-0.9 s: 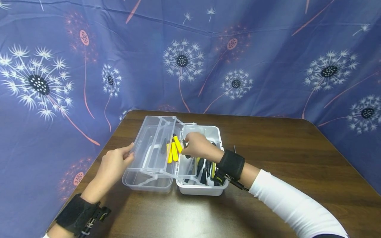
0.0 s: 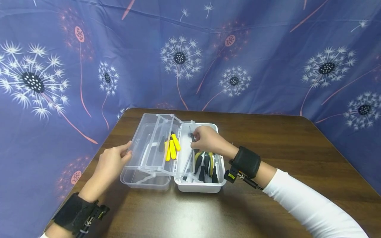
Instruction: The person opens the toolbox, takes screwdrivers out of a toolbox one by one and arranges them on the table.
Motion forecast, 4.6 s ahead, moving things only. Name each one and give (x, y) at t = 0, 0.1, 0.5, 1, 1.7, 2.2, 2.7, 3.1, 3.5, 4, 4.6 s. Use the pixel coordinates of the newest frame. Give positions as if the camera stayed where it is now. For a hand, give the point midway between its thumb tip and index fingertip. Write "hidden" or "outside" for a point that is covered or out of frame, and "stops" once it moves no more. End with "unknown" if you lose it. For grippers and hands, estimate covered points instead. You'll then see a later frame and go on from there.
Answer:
small black screwdriver: (193, 138) (195, 138) (207, 139) (219, 141) (231, 142) (241, 143) (247, 146) (248, 151) (246, 157) stops
right hand: (196, 143) (198, 142) (209, 141) (221, 140) (235, 144) (245, 145) (251, 148) (252, 154) (250, 160) (249, 163) (249, 163)

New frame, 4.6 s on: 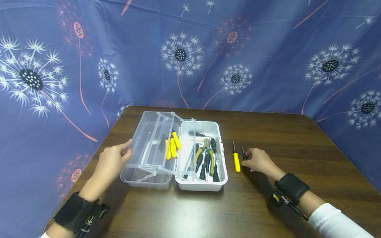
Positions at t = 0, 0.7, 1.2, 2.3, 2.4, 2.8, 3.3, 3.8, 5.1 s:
right hand: (250, 162) (249, 162) (249, 161) (239, 142) (236, 140) (225, 133) (210, 132) (194, 132) (178, 137)

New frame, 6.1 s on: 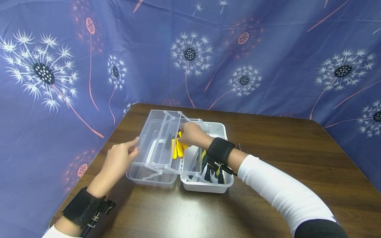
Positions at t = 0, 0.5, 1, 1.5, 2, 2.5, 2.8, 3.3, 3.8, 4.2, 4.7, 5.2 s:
yellow-handled screwdriver: (182, 137) (182, 137) (182, 137) (184, 137) (187, 137) (191, 134) (196, 135) (208, 134) (221, 135) (232, 135) (247, 137) (258, 139)
right hand: (185, 140) (185, 140) (186, 141) (187, 141) (189, 143) (194, 141) (199, 140) (212, 139) (227, 139) (237, 140) (252, 141) (262, 143)

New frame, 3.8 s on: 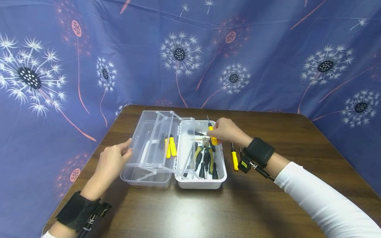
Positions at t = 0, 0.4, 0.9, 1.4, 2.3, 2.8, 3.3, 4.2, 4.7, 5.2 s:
yellow-handled screwdriver: (212, 132) (223, 132) (237, 133) (248, 134) (255, 139) (256, 144) (254, 150) (250, 156) stops
right hand: (218, 136) (228, 136) (243, 137) (252, 138) (260, 143) (260, 148) (259, 155) (256, 162) stops

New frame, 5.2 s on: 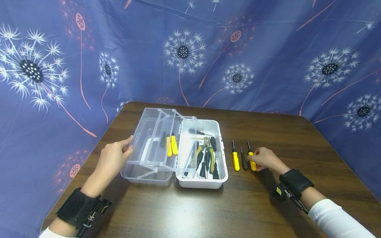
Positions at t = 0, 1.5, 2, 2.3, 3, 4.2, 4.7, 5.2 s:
right hand: (256, 161) (253, 146) (237, 142) (226, 143) (224, 145) stops

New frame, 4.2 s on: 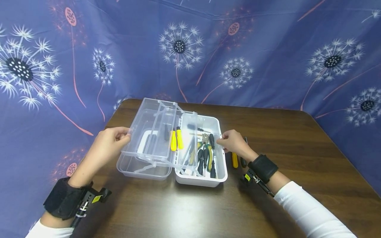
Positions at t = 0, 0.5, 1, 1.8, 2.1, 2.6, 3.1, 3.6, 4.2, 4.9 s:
small black screwdriver: (167, 133) (167, 133) (167, 133) (167, 133) (167, 133) (167, 133) (177, 134) (176, 134) (176, 133) (195, 129)
left hand: (131, 134) (131, 134) (128, 139) stops
right hand: (224, 144) (224, 144) (222, 144) (223, 143) (223, 138) (198, 127) (183, 129) (180, 130) (178, 131) (200, 132)

